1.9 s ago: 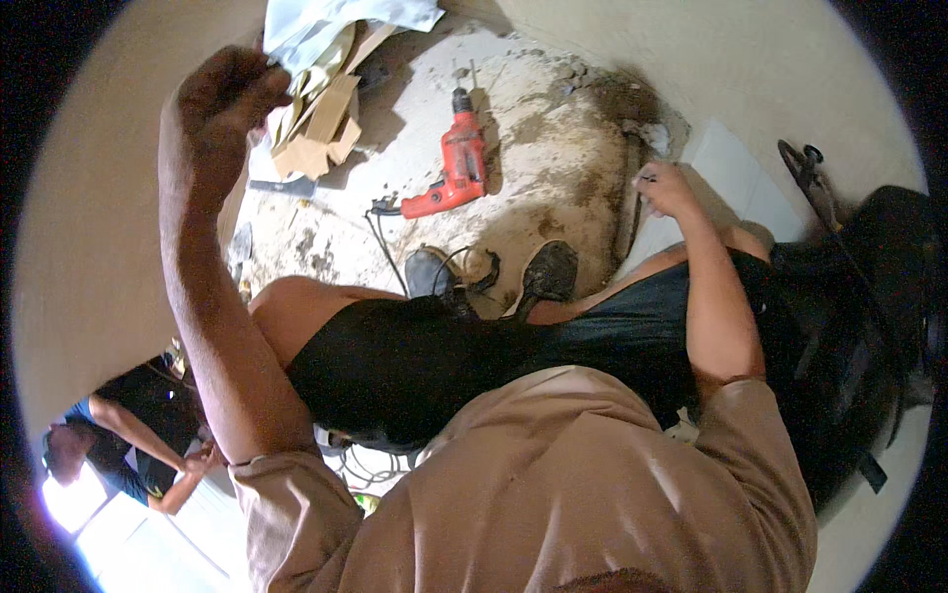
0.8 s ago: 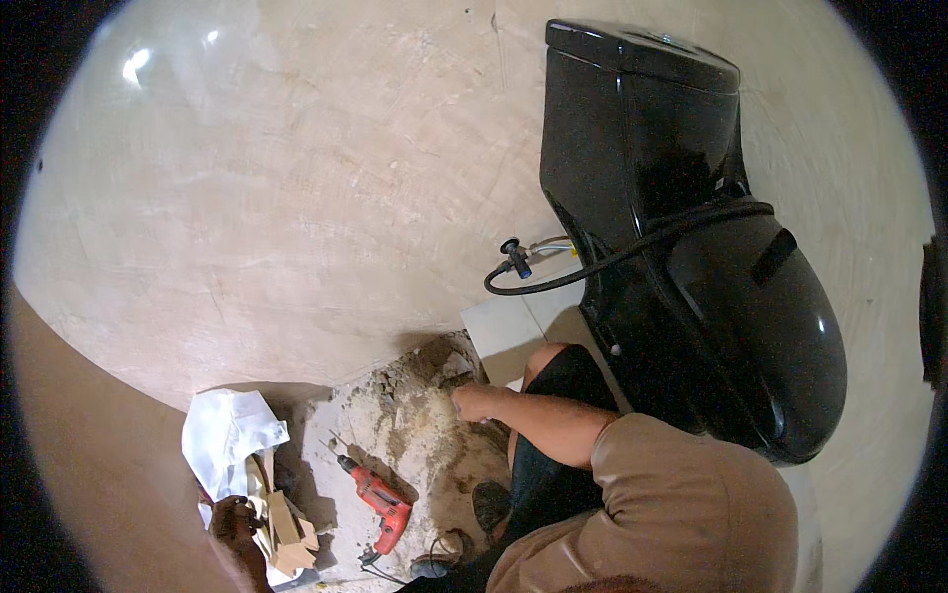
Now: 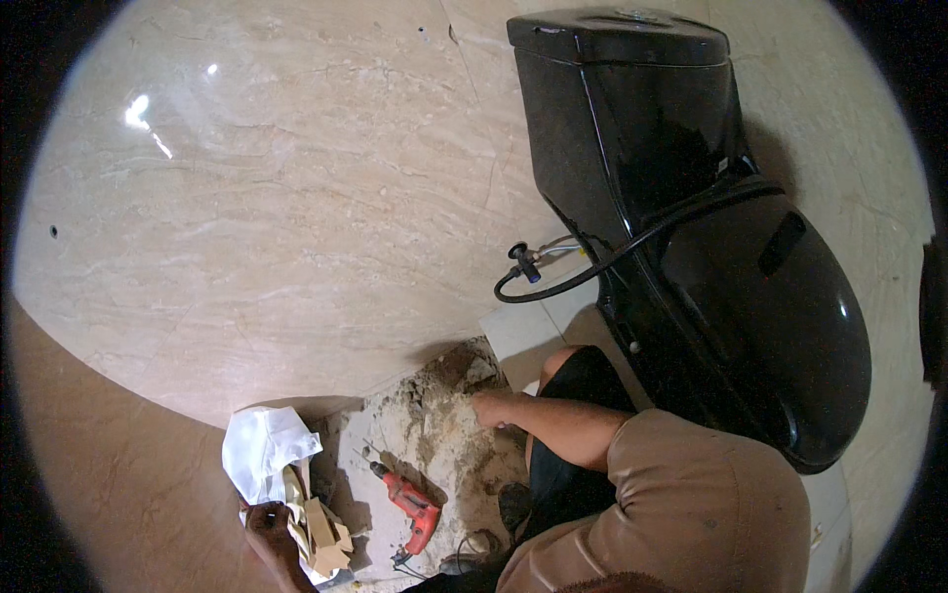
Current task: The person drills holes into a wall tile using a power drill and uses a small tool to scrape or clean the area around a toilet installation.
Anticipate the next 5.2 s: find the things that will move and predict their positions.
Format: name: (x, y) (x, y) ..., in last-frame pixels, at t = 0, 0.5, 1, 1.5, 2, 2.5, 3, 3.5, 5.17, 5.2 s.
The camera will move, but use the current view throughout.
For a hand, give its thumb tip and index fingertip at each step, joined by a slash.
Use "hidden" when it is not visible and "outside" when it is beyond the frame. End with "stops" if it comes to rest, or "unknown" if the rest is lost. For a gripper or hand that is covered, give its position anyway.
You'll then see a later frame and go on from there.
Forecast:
left hand: (276, 509)/(274, 510) (282, 505)/(280, 502) (284, 510)/(282, 503) (292, 508)/(291, 509) (291, 508)/(290, 507) (293, 508)/(290, 506) (295, 506)/(292, 504) (295, 507)/(293, 505) (273, 521)/(269, 516) (274, 520)/(268, 516)

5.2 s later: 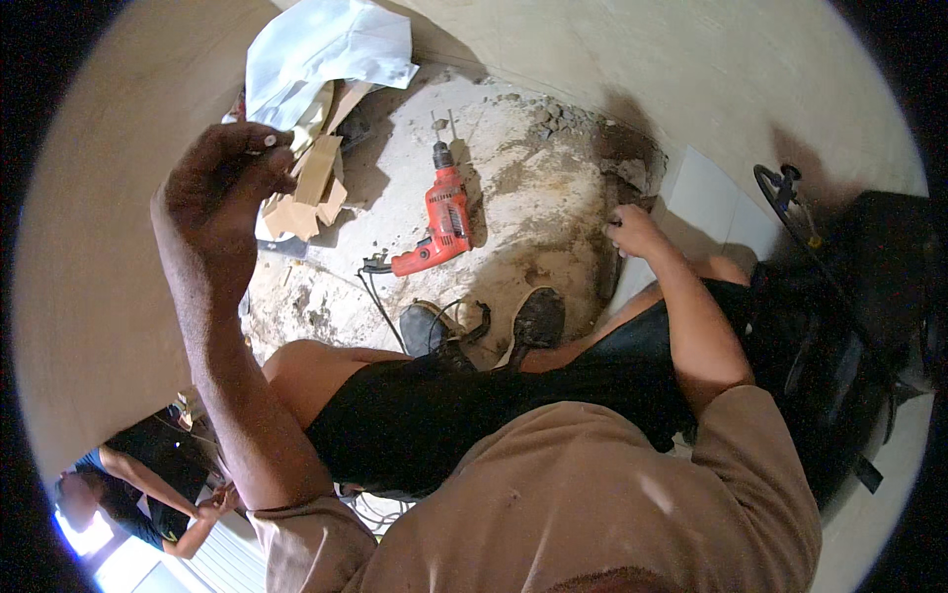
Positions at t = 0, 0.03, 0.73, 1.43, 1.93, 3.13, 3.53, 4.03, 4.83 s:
red power drill: (447, 212) (447, 212) (454, 202) (644, 173) (909, 306) hidden hidden hidden hidden
left hand: (280, 152)/(277, 138) (282, 152)/(276, 138) (252, 162)/(253, 123) (630, 162)/(578, 129) (897, 185)/(855, 177) unknown
right hand: (604, 228)/(612, 231) (603, 229)/(611, 232) (432, 219)/(459, 187) (581, 211)/(625, 163) (883, 360)/(905, 331) unknown

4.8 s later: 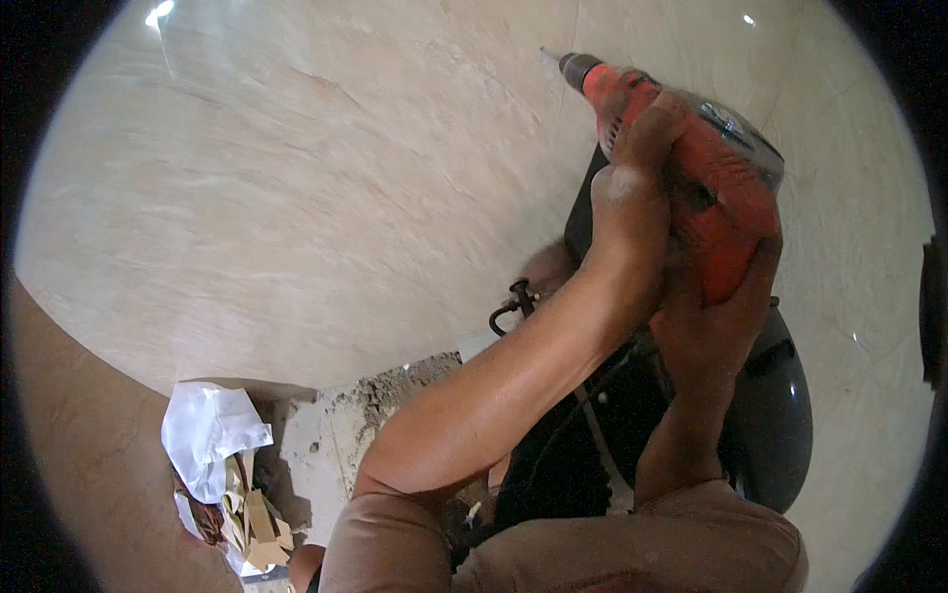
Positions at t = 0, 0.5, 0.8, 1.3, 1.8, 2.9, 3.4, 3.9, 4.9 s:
red power drill: (693, 166) (683, 148) (682, 151) (679, 147) (671, 138) (661, 135) (688, 124) (659, 131) (692, 129)
left hand: (658, 105)/(689, 123) (651, 101)/(679, 108) (643, 94)/(675, 104) (644, 95)/(671, 111) (641, 94)/(664, 118) (633, 84)/(660, 106) (662, 87)/(660, 108) (594, 77)/(677, 98) (661, 74)/(684, 111)
right hand: (679, 231)/(747, 185) (680, 216)/(734, 153) (679, 220)/(732, 164) (671, 208)/(719, 157) (655, 195)/(702, 146) (653, 190)/(701, 143) (680, 170)/(729, 133) (654, 201)/(705, 132) (689, 181)/(739, 138)

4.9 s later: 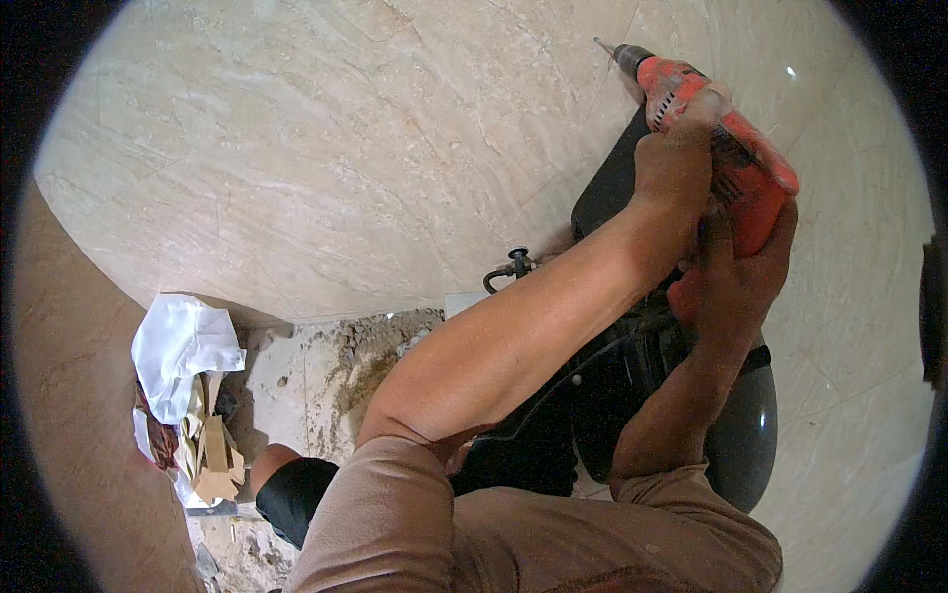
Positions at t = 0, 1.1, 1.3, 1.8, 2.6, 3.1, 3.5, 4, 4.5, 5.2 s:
red power drill: (726, 148) (686, 122) (683, 114) (693, 165) (392, 348) (343, 436) (351, 391) (567, 286) (674, 238) (677, 214)
left hand: (712, 96)/(721, 133) (662, 63)/(687, 81) (672, 57)/(687, 81) (687, 106)/(703, 124) (409, 338)/(394, 322) (362, 433)/(337, 436) (347, 375)/(344, 370) (586, 276)/(565, 251) (698, 201)/(689, 206) (694, 175)/(686, 182)
right hand: (715, 189)/(765, 168) (675, 155)/(720, 133) (671, 152)/(726, 129) (672, 212)/(746, 180) (430, 412)/(444, 370) (429, 421)/(430, 404) (409, 447)/(403, 389) (545, 369)/(593, 325) (637, 299)/(696, 273) (639, 281)/(693, 250)

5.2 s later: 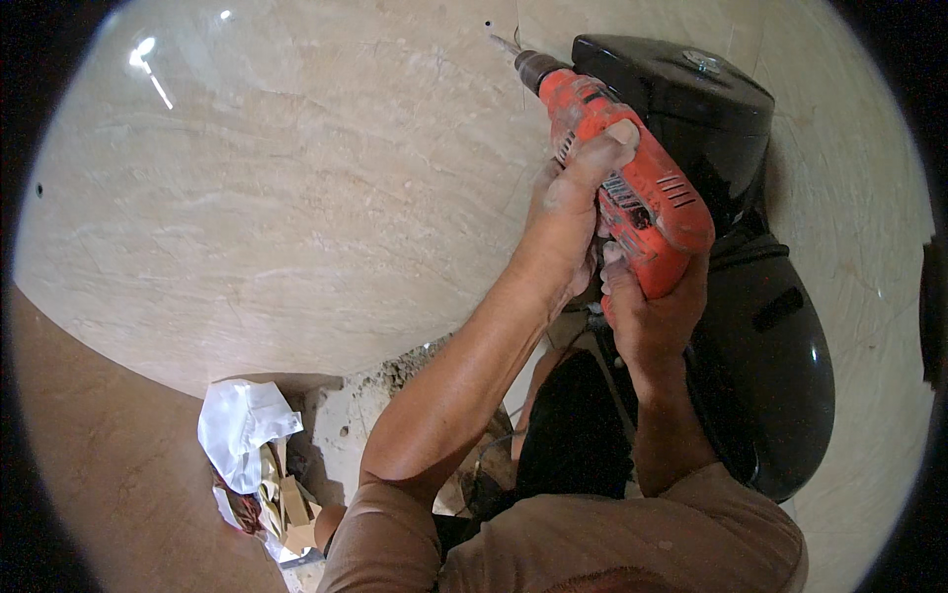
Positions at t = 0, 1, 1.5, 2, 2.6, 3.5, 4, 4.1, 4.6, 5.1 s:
red power drill: (630, 178) (599, 108) (594, 104) (593, 90) (603, 89) (593, 87) (572, 73) (559, 74) (576, 80) (569, 73)
left hand: (619, 132)/(625, 139) (759, 208)/(721, 179) (745, 208)/(718, 180) (753, 181)/(729, 155) (760, 171)/(730, 149) (761, 172)/(722, 145) (750, 143)/(708, 118) (743, 142)/(700, 114) (743, 155)/(713, 129) (747, 166)/(707, 129)
right hand: (617, 261)/(668, 207) (662, 254)/(715, 211) (652, 258)/(723, 199) (677, 240)/(742, 186) (671, 230)/(698, 193) (668, 224)/(717, 183) (653, 215)/(694, 173) (649, 201)/(683, 163) (662, 206)/(681, 187) (656, 213)/(688, 179)

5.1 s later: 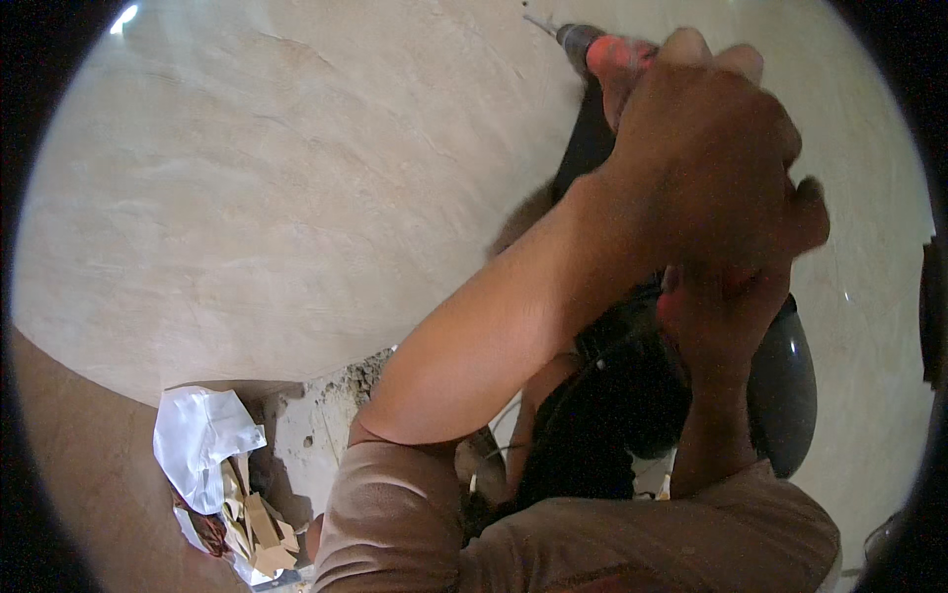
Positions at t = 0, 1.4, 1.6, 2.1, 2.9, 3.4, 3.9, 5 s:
red power drill: (622, 77) (629, 86) (628, 84) (626, 87) (620, 79) (633, 76) (641, 88) (633, 111)
left hand: (790, 200)/(751, 159) (811, 192)/(762, 139) (807, 178)/(756, 128) (806, 201)/(756, 146) (802, 179)/(751, 137) (806, 191)/(766, 138) (800, 203)/(770, 150) (769, 246)/(757, 210)
right hand: (692, 232)/(721, 201) (706, 224)/(752, 177) (707, 229)/(754, 188) (701, 225)/(758, 177) (688, 226)/(741, 176) (705, 216)/(743, 179) (711, 232)/(735, 205) (677, 259)/(752, 226)

